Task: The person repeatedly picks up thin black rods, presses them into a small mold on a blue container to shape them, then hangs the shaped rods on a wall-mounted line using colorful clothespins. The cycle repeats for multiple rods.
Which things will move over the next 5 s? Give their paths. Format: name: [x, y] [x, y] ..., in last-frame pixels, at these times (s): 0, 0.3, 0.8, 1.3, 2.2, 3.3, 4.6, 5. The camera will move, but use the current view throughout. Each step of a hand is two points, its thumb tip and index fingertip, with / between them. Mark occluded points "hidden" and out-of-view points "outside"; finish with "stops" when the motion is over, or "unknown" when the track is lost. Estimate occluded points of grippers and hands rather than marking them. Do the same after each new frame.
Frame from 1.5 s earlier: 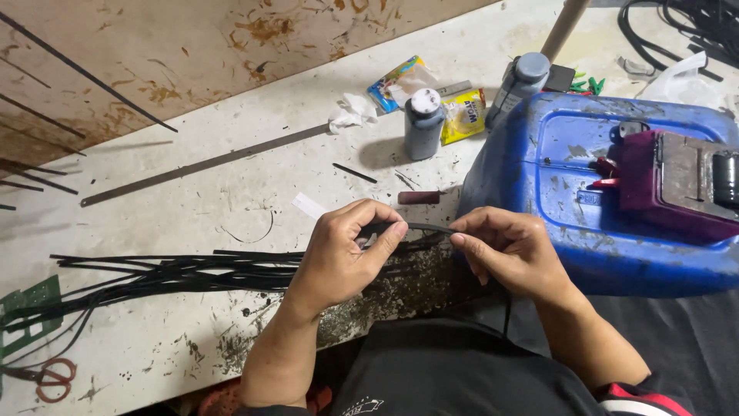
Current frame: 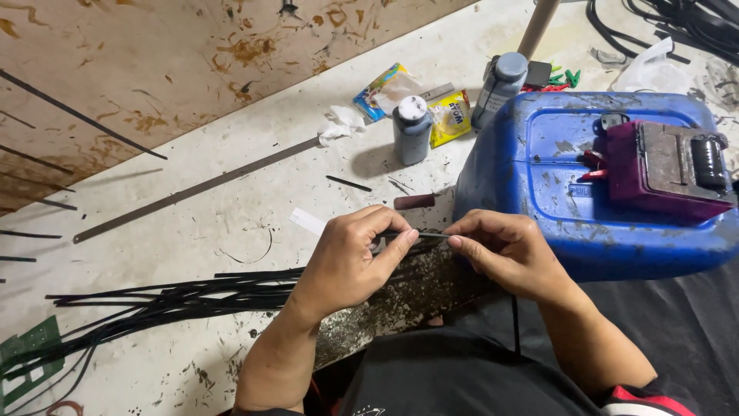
thin black strip: [433, 236] [450, 233] [551, 203] [668, 177] [664, 157] [692, 168] stops
left hand: [412, 233]/[412, 238] [440, 238]/[442, 231] [473, 183]/[468, 184] [602, 165]/[586, 179] [641, 156]/[641, 150] [663, 168]/[660, 167] [669, 172]/[667, 171] [673, 174]/[669, 172]
right hand: [451, 243]/[445, 240] [469, 240]/[462, 237] [620, 235]/[616, 226] outside [702, 166]/[688, 161] [733, 172]/[726, 173] [738, 177]/[716, 174] [738, 178]/[705, 173]

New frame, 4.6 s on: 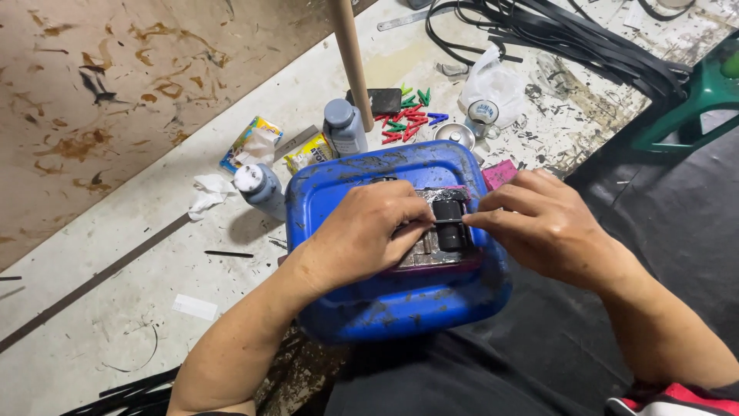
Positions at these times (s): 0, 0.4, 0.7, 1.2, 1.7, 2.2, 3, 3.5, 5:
right hand: [484, 221]/[466, 221] [481, 224]/[458, 221] [480, 218]/[461, 219] [472, 223]/[452, 221] [470, 221]/[452, 222] [471, 223]/[457, 220] [493, 223]/[483, 221] stops

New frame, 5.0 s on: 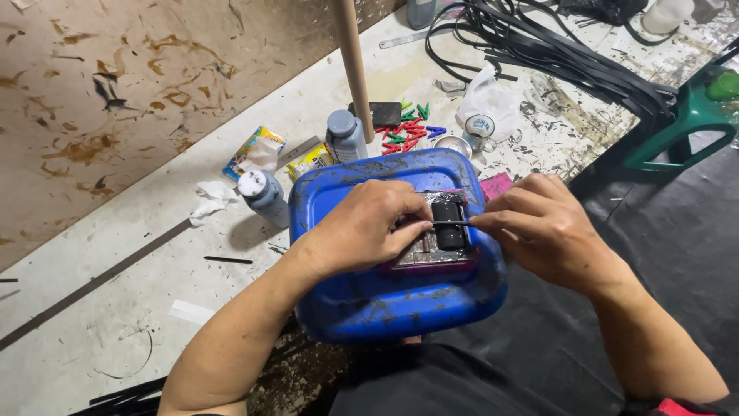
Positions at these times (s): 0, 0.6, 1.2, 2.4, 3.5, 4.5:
right hand: [482, 226]/[474, 225] [463, 223]/[457, 223] [460, 225]/[457, 224] [491, 226]/[490, 224] [469, 223]/[472, 224] [470, 221]/[473, 224]

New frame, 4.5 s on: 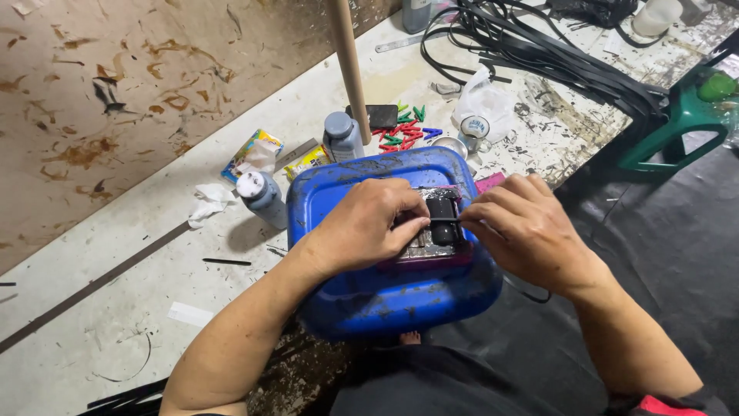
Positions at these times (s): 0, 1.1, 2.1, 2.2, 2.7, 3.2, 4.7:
thin black strip: [446, 220] [440, 221] [446, 222] [448, 221] [463, 219] [485, 219] [479, 298]
left hand: [426, 223]/[424, 223] [427, 224]/[423, 224] [428, 225]/[424, 224] [421, 224]/[426, 222] [416, 240]/[443, 216] [430, 222]/[469, 212] [451, 300]/[438, 310]
right hand: [463, 218]/[466, 220] [454, 218]/[455, 219] [462, 217]/[467, 222] [471, 214]/[474, 221] [487, 213]/[491, 221] [512, 212]/[519, 221] [509, 301]/[523, 309]

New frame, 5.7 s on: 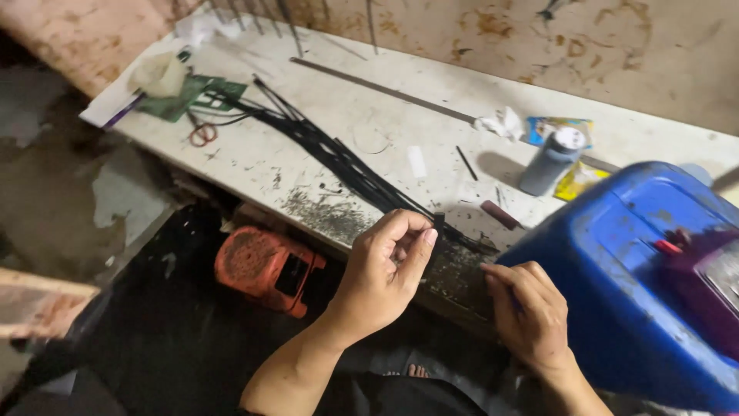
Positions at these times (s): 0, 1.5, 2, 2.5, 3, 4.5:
thin black strip: [464, 243] [271, 289] [248, 283] [234, 281] [212, 278] [67, 163]
left hand: [432, 235]/[432, 242] [201, 301]/[204, 317] [171, 296]/[172, 313] [135, 302]/[131, 310] [100, 305]/[99, 312] [61, 240]/[72, 241]
right hand: [493, 275]/[487, 268] [327, 287]/[336, 282] [304, 273]/[319, 272] [297, 266]/[306, 262] [279, 261]/[286, 259] [126, 148]/[134, 152]

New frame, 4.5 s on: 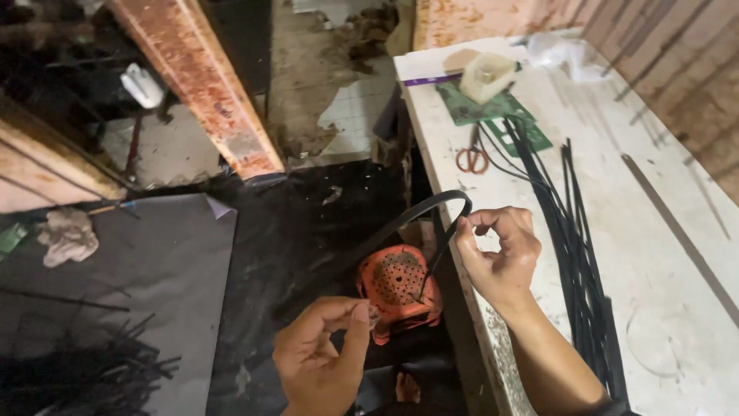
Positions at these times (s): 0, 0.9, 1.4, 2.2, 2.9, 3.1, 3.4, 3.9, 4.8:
thin black strip: [418, 209] [401, 188] [413, 198] [419, 203] [416, 202] [412, 201] [394, 194] [390, 163] [369, 88]
left hand: [361, 307]/[365, 308] [312, 245]/[338, 243] [364, 258]/[390, 271] [338, 252]/[351, 271] [338, 249]/[358, 246] [332, 244]/[344, 244] [310, 238]/[323, 241] [296, 235]/[310, 236] [299, 143]/[314, 150]
right hand: [466, 219]/[469, 231] [458, 184]/[465, 194] [459, 185]/[466, 196] [463, 193]/[472, 203] [466, 194]/[473, 203] [464, 192]/[470, 200] [447, 183]/[455, 190] [432, 146]/[438, 152] [417, 69]/[422, 76]

